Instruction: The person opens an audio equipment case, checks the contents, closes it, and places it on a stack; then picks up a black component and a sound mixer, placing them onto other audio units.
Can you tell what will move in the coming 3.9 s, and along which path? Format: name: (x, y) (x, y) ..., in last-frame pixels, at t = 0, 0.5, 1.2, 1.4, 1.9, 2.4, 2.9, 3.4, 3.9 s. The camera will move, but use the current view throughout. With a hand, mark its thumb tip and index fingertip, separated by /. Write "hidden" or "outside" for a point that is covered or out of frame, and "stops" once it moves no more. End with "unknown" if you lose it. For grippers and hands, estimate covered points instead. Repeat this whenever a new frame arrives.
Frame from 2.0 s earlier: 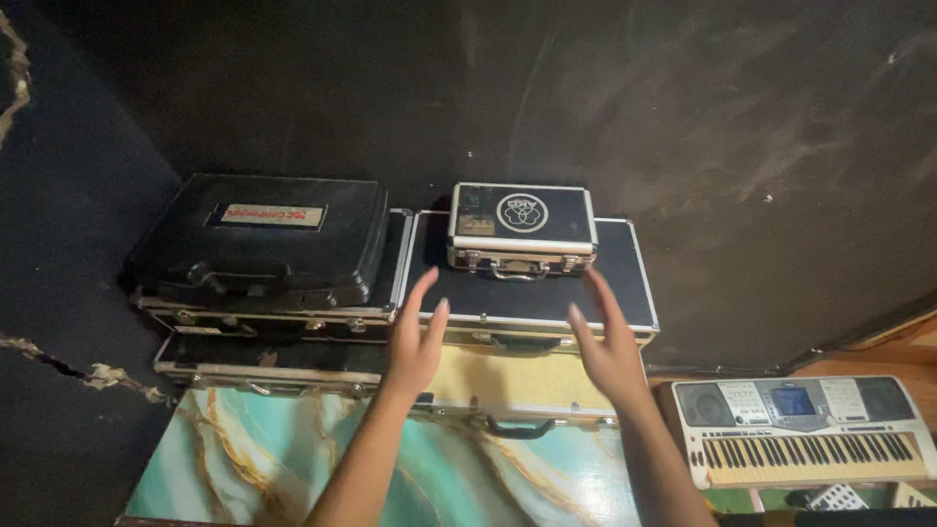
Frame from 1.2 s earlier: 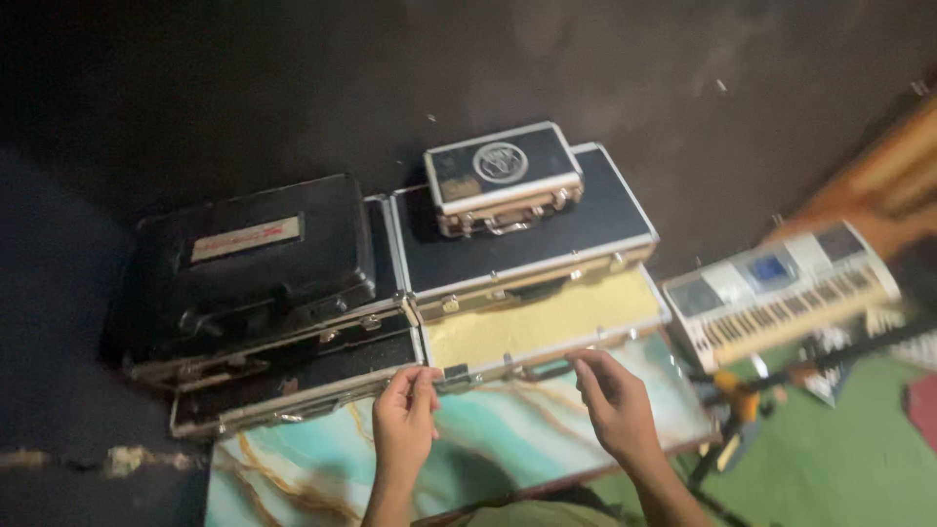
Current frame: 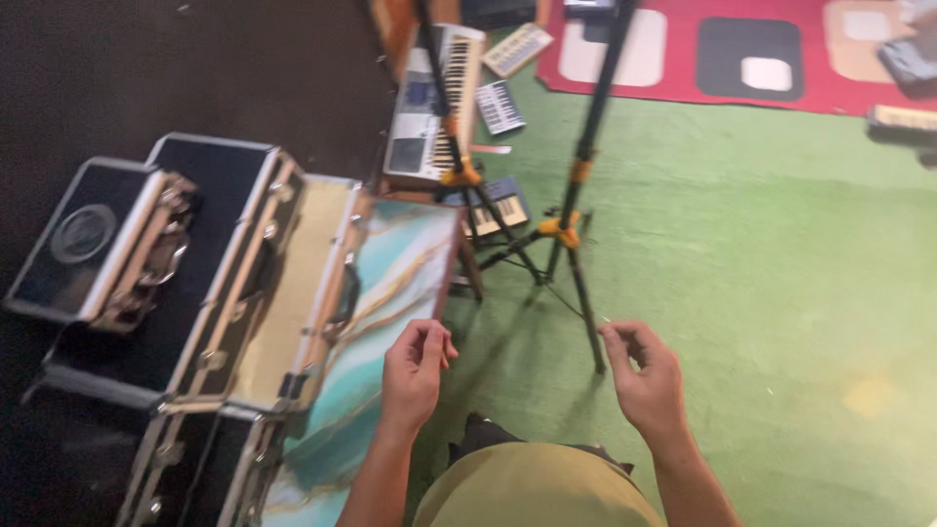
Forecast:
left hand: (439, 330)/(446, 340) (717, 396)/(710, 395) (925, 412)/(926, 407) (911, 353)/(912, 341) (794, 203)/(801, 202) (892, 134)/(893, 124) outside (919, 1)/outside outside
right hand: (609, 333)/(606, 330) (920, 481)/(909, 482) outside outside outside outside outside outside outside

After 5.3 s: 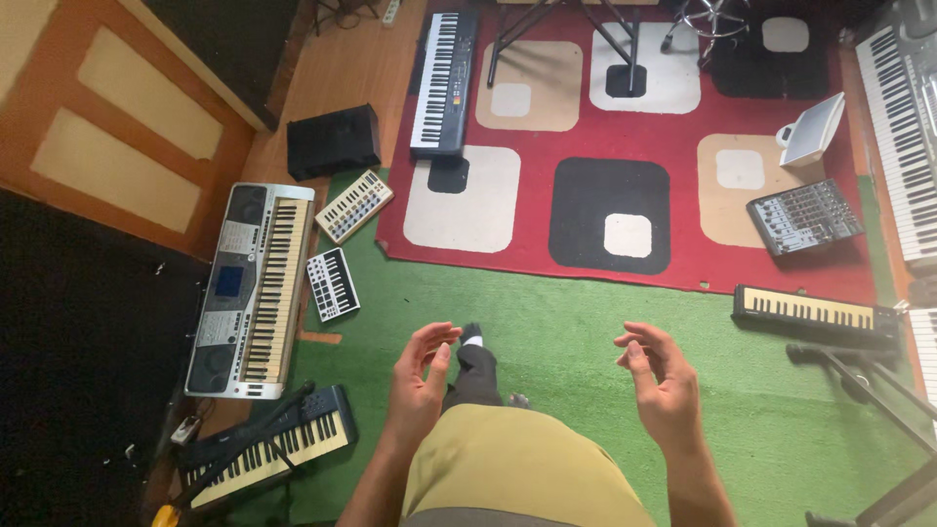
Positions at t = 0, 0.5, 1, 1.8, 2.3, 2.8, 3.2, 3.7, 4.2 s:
left hand: (447, 349)/(449, 326) (421, 222)/(427, 208) (369, 108)/(374, 96) outside outside outside outside outside outside
right hand: (634, 347)/(628, 326) (588, 220)/(586, 204) (517, 109)/(517, 98) outside outside outside outside outside outside

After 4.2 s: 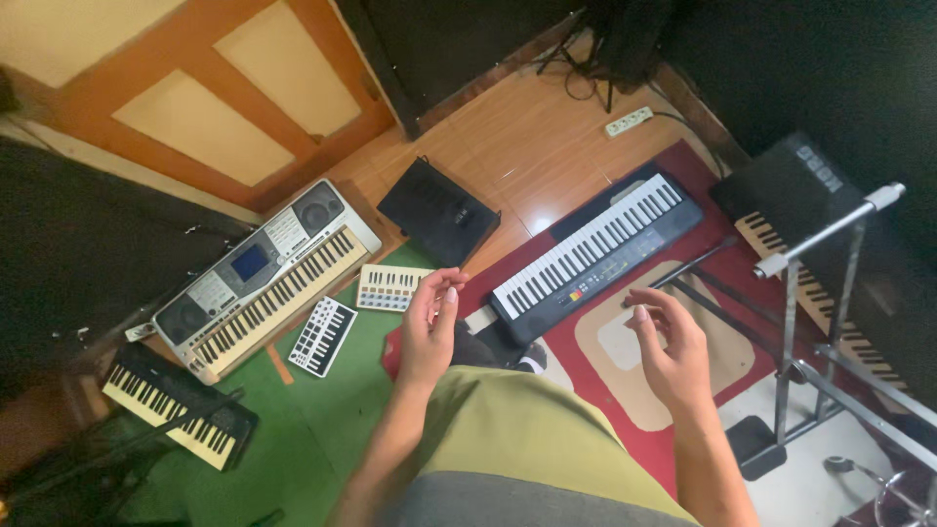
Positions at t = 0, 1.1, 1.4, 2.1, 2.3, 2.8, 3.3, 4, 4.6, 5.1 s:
black vented audio amplifier: (438, 212) (438, 212) (438, 212) (438, 212) (438, 212) (438, 212) (438, 212) (435, 207) (409, 193) (362, 167)
left hand: (452, 289)/(457, 271) (280, 155)/(281, 140) (269, 148)/(269, 135) (306, 88)/(295, 82) (322, 107)/(313, 103) (354, 169)/(348, 166) (397, 216)/(399, 226) (399, 220)/(403, 232) (375, 201)/(380, 209) (317, 199)/(318, 211)
right hand: (638, 311)/(633, 293) (426, 123)/(424, 113) (403, 94)/(400, 87) (395, 1)/outside (399, 26)/(387, 17) (402, 104)/(397, 96) (434, 153)/(440, 156) (436, 169)/(441, 181) (412, 156)/(415, 168) (356, 103)/(358, 114)

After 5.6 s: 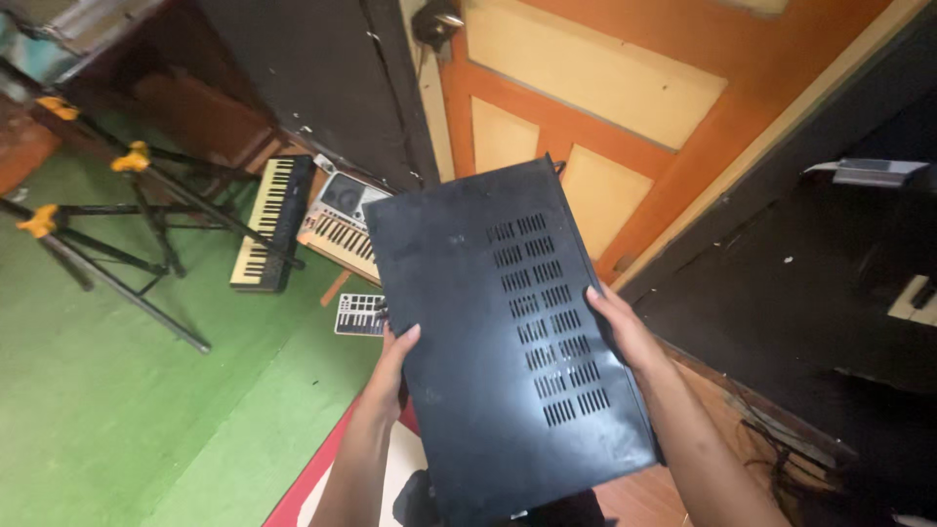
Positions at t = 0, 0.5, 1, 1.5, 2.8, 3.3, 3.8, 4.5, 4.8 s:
black vented audio amplifier: (505, 334) (514, 343) (469, 312) (443, 350) (121, 502) outside outside outside outside
left hand: (415, 330)/(407, 304) (416, 376)/(423, 343) (391, 392)/(407, 355) (389, 468)/(354, 437) outside outside outside outside outside
right hand: (589, 289)/(570, 274) (610, 283)/(586, 285) (659, 354)/(671, 325) (611, 378)/(576, 353) (263, 388)/(266, 370) (156, 407)/(175, 401) (50, 330)/(65, 334) outside outside

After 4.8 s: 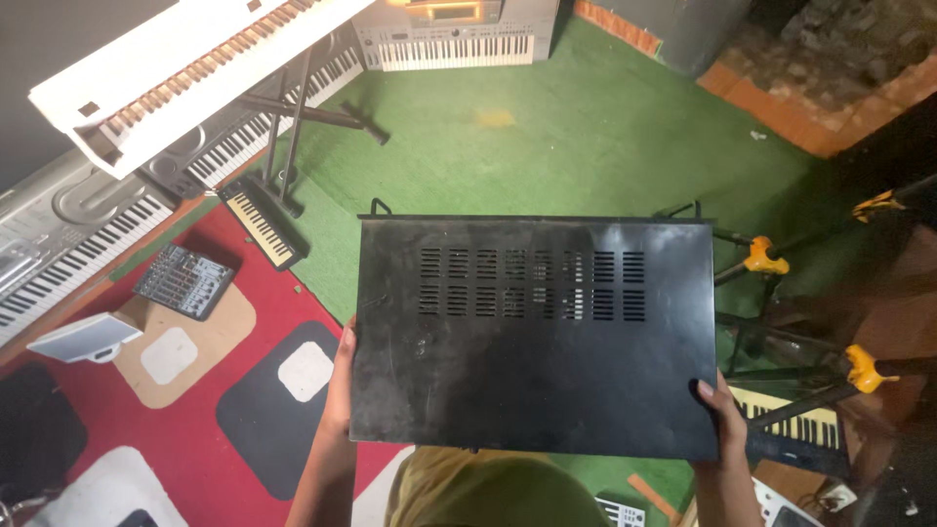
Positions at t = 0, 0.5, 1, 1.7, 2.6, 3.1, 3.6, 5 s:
black vented audio amplifier: (534, 334) (490, 232) (519, 141) (563, 60) outside outside outside outside
left hand: (347, 337)/(376, 316) (334, 224)/(352, 219) (388, 130)/(400, 122) (454, 51)/(453, 47) outside outside outside outside
right hand: (706, 387)/(687, 355) (631, 290)/(625, 284) (645, 186)/(638, 193) (686, 89)/(672, 107) outside outside outside outside

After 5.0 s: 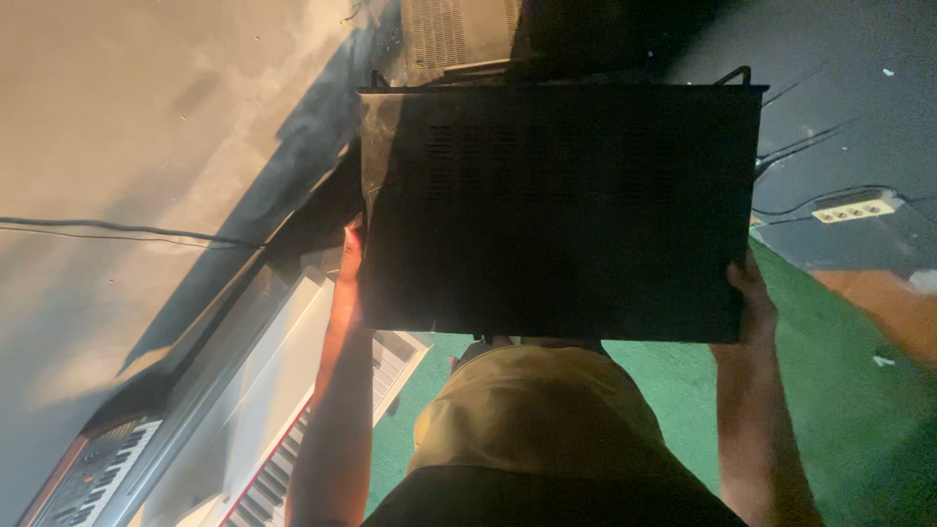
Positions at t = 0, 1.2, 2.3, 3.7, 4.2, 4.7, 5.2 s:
black vented audio amplifier: (556, 212) (546, 66) outside outside outside stops
left hand: (352, 233)/(382, 209) (410, 133)/(392, 96) outside/(404, 1) (407, 53)/(394, 46) (409, 58)/(397, 55) (414, 55)/(385, 42) (485, 74)/(477, 79)
right hand: (730, 257)/(706, 237) (706, 87)/(673, 87) outside/(637, 5) (660, 13)/(654, 43) (667, 22)/(661, 39) (665, 19)/(669, 27) (502, 85)/(497, 68)

